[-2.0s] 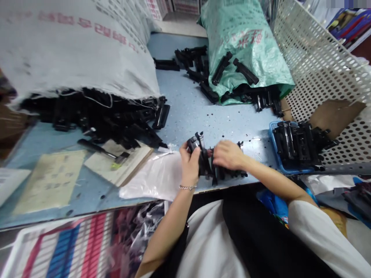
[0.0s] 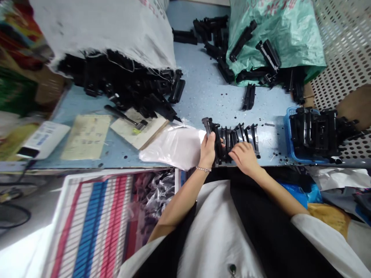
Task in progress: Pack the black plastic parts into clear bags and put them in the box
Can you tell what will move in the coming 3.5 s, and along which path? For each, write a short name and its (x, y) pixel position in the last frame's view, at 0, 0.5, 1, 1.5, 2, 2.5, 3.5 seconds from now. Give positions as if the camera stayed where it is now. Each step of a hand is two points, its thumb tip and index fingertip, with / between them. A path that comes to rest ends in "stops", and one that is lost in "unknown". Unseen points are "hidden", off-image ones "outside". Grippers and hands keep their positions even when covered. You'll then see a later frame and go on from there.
black plastic part: (211, 137) (216, 140) (210, 137) (193, 132) (192, 159) (160, 160) hidden
black plastic part: (226, 141) (226, 141) (226, 141) (226, 141) (226, 141) (226, 141) (217, 133)
clear plastic bag: hidden hidden (182, 150) (181, 154) (180, 152) (167, 163) hidden
left hand: (212, 130)/(218, 138) (211, 140)/(213, 137) (191, 151)/(189, 156) (176, 151)/(183, 149) (172, 155)/(180, 138) (161, 185)/(165, 177) (192, 152)/(193, 155)
right hand: (229, 153)/(231, 152) (221, 161)/(222, 150) (212, 156)/(212, 150) (195, 142)/(194, 144) (206, 159)/(198, 173) (197, 170)/(190, 164) (211, 146)/(212, 145)

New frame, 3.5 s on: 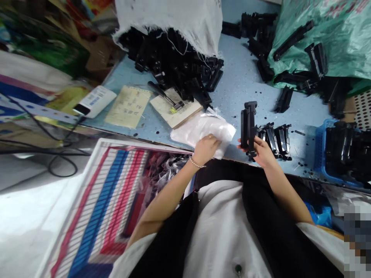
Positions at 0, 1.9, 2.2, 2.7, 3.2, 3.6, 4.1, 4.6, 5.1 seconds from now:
black plastic part: (261, 137) (255, 142) (249, 133) (233, 123) (232, 147) (200, 146) hidden hidden hidden
black plastic part: (271, 140) (271, 140) (271, 140) (271, 140) (271, 140) (271, 140) (259, 148) (255, 131) (233, 123)
clear plastic bag: (213, 137) (177, 166) hidden hidden hidden hidden hidden hidden hidden
clear plastic bag: hidden hidden (211, 133) (215, 138) (217, 138) (204, 148) (178, 171) hidden hidden
left hand: (220, 142)/(220, 146) (195, 165)/(194, 165) (224, 142)/(224, 143) (216, 138)/(218, 138) (212, 141)/(221, 127) (211, 175)/(219, 160) (193, 178)/(190, 180) (222, 140)/(220, 143) (217, 139)/(218, 139)
right hand: (247, 140)/(244, 139) (257, 152)/(256, 150) (248, 144)/(245, 141) (232, 134)/(232, 135) (237, 155)/(231, 158) (235, 157)/(228, 153) (267, 140)/(255, 130) (259, 139)/(254, 137) (231, 134)/(229, 136)

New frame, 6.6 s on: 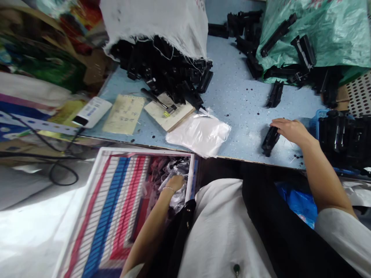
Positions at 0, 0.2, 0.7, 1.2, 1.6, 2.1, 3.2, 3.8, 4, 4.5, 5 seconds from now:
black plastic part: (271, 139) (254, 124) (228, 114) (229, 117) (227, 122) (219, 138) hidden hidden hidden hidden hidden
black plastic part: (275, 94) (275, 94) (275, 94) (275, 94) (275, 94) (275, 94) (275, 94) (246, 121) (251, 131) (248, 125) (257, 145)
clear plastic bag: hidden (207, 141) (211, 137) (211, 139) (211, 140) (211, 136) (174, 181) hidden hidden hidden hidden
left hand: (192, 176)/(189, 179) (207, 148)/(205, 150) (213, 137)/(213, 140) (214, 138)/(215, 141) (203, 140)/(210, 139) (213, 152)/(224, 138) (195, 166)/(193, 167) (250, 108)/(247, 107) (255, 117)/(258, 127) (251, 108)/(251, 120) (259, 138)/(260, 129)
right hand: (279, 129)/(270, 127) (260, 130)/(259, 130) (229, 130)/(227, 134) (230, 132)/(229, 135) (229, 136)/(229, 139) (225, 145)/(223, 152) (239, 138)/(237, 136) (258, 122)/(251, 127) (263, 124)/(263, 120) (255, 145)/(254, 142) (302, 64)/(309, 54)

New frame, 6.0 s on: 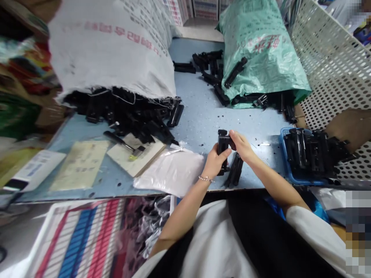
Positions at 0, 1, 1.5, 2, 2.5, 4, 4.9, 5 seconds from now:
black plastic part: (223, 151) (216, 153) (211, 160) (208, 157) (207, 169) (225, 166) (221, 174) (217, 171)
black plastic part: hidden hidden hidden hidden hidden (257, 103) (222, 111) (209, 118)
left hand: (232, 149)/(226, 147) (219, 141)/(222, 143) (218, 144)/(222, 146) (222, 167)/(211, 150) (215, 147)/(220, 153) (225, 160)/(222, 150) (223, 157)/(219, 149) (213, 147)/(209, 141)
right hand: (232, 130)/(230, 143) (221, 175)/(226, 172) (219, 181)/(224, 172) (219, 171)/(222, 184) (216, 183)/(222, 181) (255, 111)/(258, 106) (230, 111)/(230, 110) (219, 122)/(219, 120)

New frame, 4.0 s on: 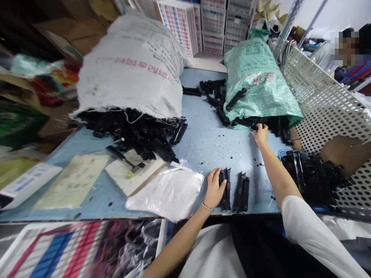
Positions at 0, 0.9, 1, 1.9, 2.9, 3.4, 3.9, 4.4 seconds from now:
black plastic part: (225, 188) (221, 198) (218, 196) stops
black plastic part: (255, 125) (224, 132) (211, 140) (207, 183) (227, 191) stops
black plastic part: hidden hidden (245, 140) (245, 140) (227, 181) (210, 183) (207, 190) (219, 199)
black plastic part: (285, 131) (285, 131) (285, 131) (285, 131) (285, 131) (285, 131) (282, 128) (224, 177)
left hand: (224, 180)/(221, 169) (222, 177)/(219, 168) (213, 166)/(209, 160) (210, 171)/(212, 173) (229, 178)/(228, 171) (212, 173)/(214, 173) (208, 183)/(205, 174) (219, 177)/(220, 165)
right hand: (254, 132)/(256, 127) (230, 132)/(231, 131) (220, 142)/(220, 140) (215, 197)/(221, 198) (234, 177)/(233, 169) (213, 214)/(216, 199) (273, 127)/(275, 129) (228, 169)/(226, 174)

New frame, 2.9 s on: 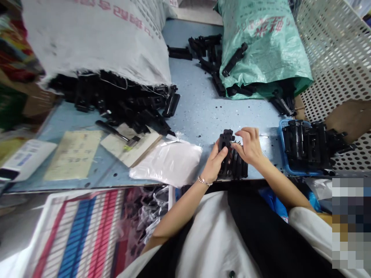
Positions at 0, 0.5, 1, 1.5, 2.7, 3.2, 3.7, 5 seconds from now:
black plastic part: (242, 166) (242, 166) (242, 166) (242, 166) (243, 154) (250, 151) (244, 155) (244, 155)
black plastic part: (235, 164) (235, 164) (235, 164) (235, 164) (233, 157) (237, 150) (221, 167) (221, 167)
black plastic part: (228, 167) (228, 167) (228, 167) (228, 167) (228, 167) (228, 155) (198, 177) (198, 177)
black plastic part: (225, 149) (208, 151) (207, 160) (218, 166) (218, 166) (219, 154) (213, 156) (213, 156)
black plastic part: (281, 103) (281, 103) (287, 94) (220, 141) (199, 163) (197, 168) (179, 221) (183, 162)
left hand: (227, 146)/(226, 141) (209, 141)/(212, 143) (207, 154)/(204, 146) (217, 145)/(218, 135) (206, 152)/(202, 153) (189, 148)/(202, 152) (203, 190)/(212, 204) (168, 170)/(177, 163)
right hand: (232, 146)/(232, 138) (212, 179)/(215, 167) (277, 94)/(279, 98) (226, 139)/(224, 145) (227, 165)/(229, 151) (239, 153)/(236, 140) (213, 205)/(191, 191) (204, 164)/(197, 168)

